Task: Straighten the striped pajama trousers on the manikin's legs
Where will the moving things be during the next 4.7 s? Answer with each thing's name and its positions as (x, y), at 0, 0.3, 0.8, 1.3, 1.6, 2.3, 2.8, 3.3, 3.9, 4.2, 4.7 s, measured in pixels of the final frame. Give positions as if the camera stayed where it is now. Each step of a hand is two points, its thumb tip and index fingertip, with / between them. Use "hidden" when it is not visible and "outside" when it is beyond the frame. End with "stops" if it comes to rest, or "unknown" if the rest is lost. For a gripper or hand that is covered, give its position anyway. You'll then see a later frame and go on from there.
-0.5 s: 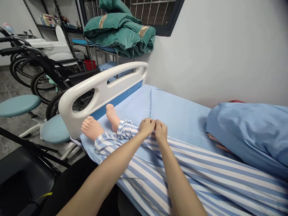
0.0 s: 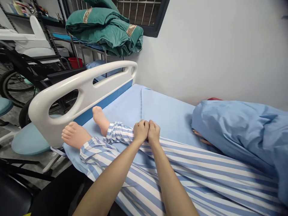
blue and white striped pajama trousers: (181, 174) (181, 177) (182, 177) (185, 178) (186, 178) (174, 180) (169, 176) (167, 176) (163, 177) (162, 176) (171, 178)
left hand: (146, 122)/(147, 127) (146, 122)/(147, 126) (147, 123)/(148, 128) (153, 122)/(153, 128) (154, 123)/(154, 129) (154, 124)/(155, 130) (157, 125)/(157, 132) (162, 124)/(162, 131) (160, 125)/(160, 130) (161, 126)/(161, 131) (168, 126)/(167, 133)
right hand: (150, 121)/(150, 128) (150, 120)/(149, 128) (152, 123)/(151, 131) (157, 122)/(156, 129) (159, 122)/(158, 129) (158, 122)/(158, 131) (163, 124)/(162, 132) (167, 124)/(165, 131) (165, 123)/(164, 130) (168, 128)/(168, 136) (178, 126)/(176, 134)

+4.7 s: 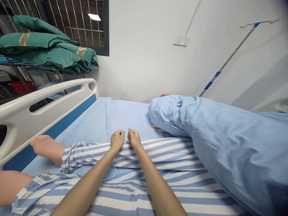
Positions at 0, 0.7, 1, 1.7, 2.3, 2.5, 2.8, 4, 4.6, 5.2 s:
blue and white striped pajama trousers: (130, 179) (131, 178) (132, 178) (137, 178) (138, 178) (138, 179) (139, 179) (144, 179) (143, 180) (148, 181)
left hand: (123, 131)/(123, 137) (128, 133)/(129, 137) (129, 134)/(130, 137) (135, 128)/(135, 134) (138, 132)/(141, 138) (139, 133)/(141, 138) (139, 133)/(141, 139) (147, 132)/(149, 138) (149, 134)/(151, 140) (154, 132)/(156, 138)
right hand: (129, 128)/(130, 135) (131, 128)/(132, 134) (133, 128)/(136, 136) (141, 128)/(141, 136) (140, 128)/(140, 135) (141, 127)/(143, 134) (146, 130)/(148, 138) (150, 129)/(152, 136) (155, 130)/(153, 133) (158, 129)/(156, 139)

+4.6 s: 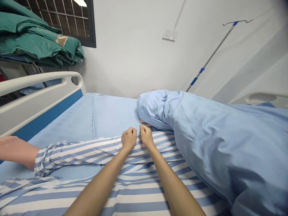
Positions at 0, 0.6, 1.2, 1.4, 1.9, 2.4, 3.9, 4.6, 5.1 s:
blue and white striped pajama trousers: (125, 175) (130, 175) (131, 175) (129, 173) (122, 173) (109, 180) (96, 200) (92, 207) (86, 199)
left hand: (133, 129)/(135, 135) (138, 127)/(140, 133) (138, 128)/(141, 134) (133, 130)/(134, 136) (68, 141)/(66, 150) (30, 188)/(25, 206) (37, 190)/(42, 193) (38, 185)/(42, 189) (34, 179)/(43, 178)
right hand: (139, 125)/(138, 128) (142, 124)/(140, 134) (147, 124)/(145, 130) (146, 125)/(143, 129) (145, 126)/(143, 128) (138, 130)/(138, 134) (56, 198)/(60, 206) (43, 199)/(49, 211) (15, 193)/(18, 206)

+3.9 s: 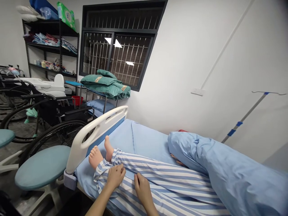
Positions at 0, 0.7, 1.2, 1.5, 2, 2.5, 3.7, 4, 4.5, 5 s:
blue and white striped pajama trousers: (157, 188) (155, 190) (151, 184) (150, 183) (152, 185) (155, 187) (154, 185) (153, 185) stops
left hand: (123, 168)/(123, 172) (122, 166)/(121, 170) (120, 162)/(120, 165) (120, 156)/(119, 163) (121, 159)/(121, 166) (120, 158)/(120, 164) (120, 159)/(120, 165) (119, 160)/(120, 166) (122, 155)/(122, 162) (122, 162)/(123, 165)
right hand: (136, 175)/(135, 182) (132, 172)/(133, 181) (120, 163)/(119, 171) (122, 162)/(121, 170) (123, 163)/(122, 170) (121, 161)/(120, 169) (122, 160)/(120, 168) (121, 159)/(119, 167) (124, 160)/(120, 167) (125, 159)/(121, 167)

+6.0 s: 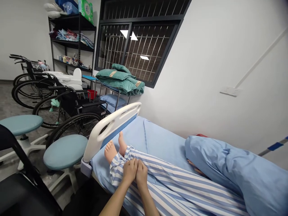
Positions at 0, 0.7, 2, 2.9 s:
blue and white striped pajama trousers: (169, 190) (168, 187) (176, 190) (178, 195)
left hand: (136, 161)/(137, 163) (136, 160)/(137, 163) (142, 158)/(143, 165) (143, 165)/(143, 171)
right hand: (138, 159)/(135, 166) (139, 159)/(135, 167) (145, 162)/(142, 170) (151, 172)/(150, 181)

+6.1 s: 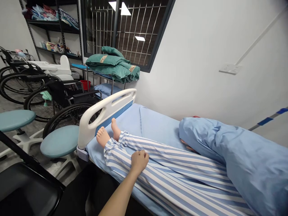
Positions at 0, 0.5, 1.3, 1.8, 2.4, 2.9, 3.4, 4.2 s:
blue and white striped pajama trousers: (166, 172) (166, 172) (166, 171) (168, 172) (169, 176) (171, 175) (174, 174) (175, 175)
left hand: (145, 153)/(145, 157) (145, 153)/(145, 157) (145, 153)/(145, 157) (145, 153)/(145, 157) (145, 154)/(145, 159) (144, 153)/(144, 157) (153, 150)/(153, 158) (152, 156)/(152, 163)

